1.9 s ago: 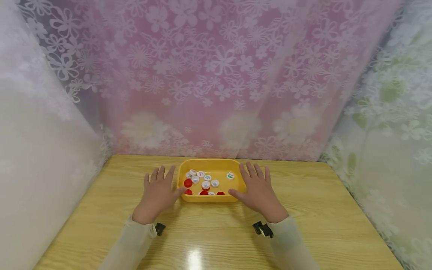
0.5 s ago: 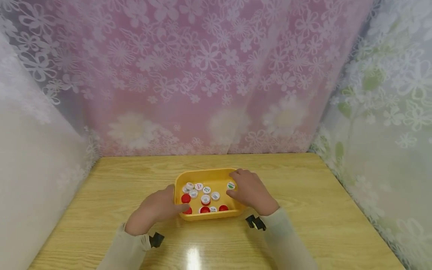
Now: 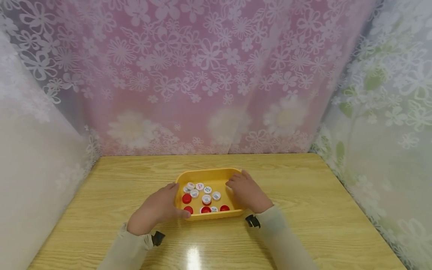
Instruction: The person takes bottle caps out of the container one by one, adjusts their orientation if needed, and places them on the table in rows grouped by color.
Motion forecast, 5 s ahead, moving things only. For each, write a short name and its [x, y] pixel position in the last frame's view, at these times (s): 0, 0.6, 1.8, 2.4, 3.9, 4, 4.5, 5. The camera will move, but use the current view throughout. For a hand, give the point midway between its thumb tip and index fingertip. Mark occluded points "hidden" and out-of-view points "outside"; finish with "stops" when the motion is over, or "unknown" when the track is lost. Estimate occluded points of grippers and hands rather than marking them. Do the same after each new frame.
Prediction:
white bottle cap with green logo: [227, 187] [231, 194] [191, 223] [184, 238] [183, 242] stops
right hand: [233, 187] [238, 194] [197, 223] [189, 238] [198, 216] [203, 203] [206, 193] [207, 197]

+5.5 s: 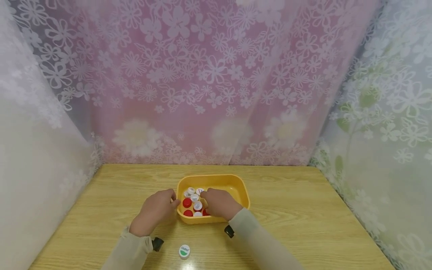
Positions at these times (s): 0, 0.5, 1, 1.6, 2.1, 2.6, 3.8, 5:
red bottle cap: [205, 213] [208, 213] hidden hidden [200, 242] [199, 246] stops
left hand: [182, 204] [182, 204] [182, 203] [182, 203] [182, 203] [182, 203] [191, 200] [189, 201]
right hand: [209, 207] [212, 208] [213, 195] [212, 209] [202, 248] [201, 251] [212, 224] [216, 200]

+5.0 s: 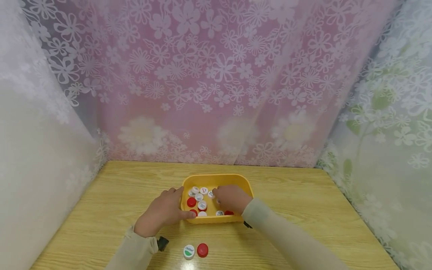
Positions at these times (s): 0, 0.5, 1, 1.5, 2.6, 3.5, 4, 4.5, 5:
white bottle cap with square code: hidden [217, 198] [216, 227] [222, 240] [216, 247] stops
right hand: [222, 201] [217, 199] [217, 229] [226, 240] [222, 246] [220, 249] [220, 246] [226, 201] [220, 200]

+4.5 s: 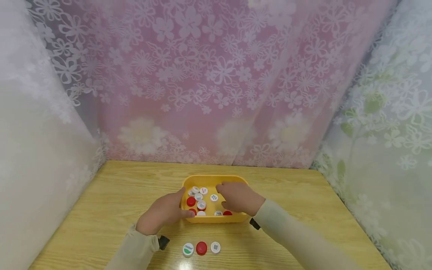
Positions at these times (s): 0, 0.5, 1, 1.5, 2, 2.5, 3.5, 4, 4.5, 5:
white bottle cap with green characters: [214, 197] [212, 200] [215, 202] [211, 193] [218, 214] [222, 239] [224, 243] [224, 243] [226, 243] [229, 244]
right hand: [225, 200] [218, 200] [221, 203] [212, 197] [221, 216] [225, 241] [231, 239] [227, 242] [218, 234] [219, 203]

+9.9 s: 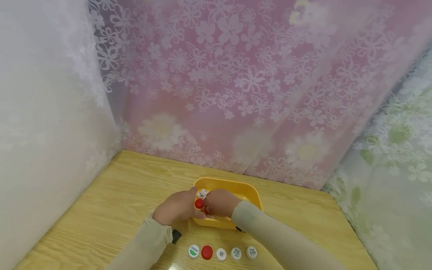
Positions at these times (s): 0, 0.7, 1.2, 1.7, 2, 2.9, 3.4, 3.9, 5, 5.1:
white bottle cap with grey print: hidden [215, 201] [212, 254] hidden hidden hidden hidden hidden [193, 269] [193, 269]
right hand: [212, 213] [216, 205] [212, 255] outside outside outside outside outside [222, 192] [221, 194]

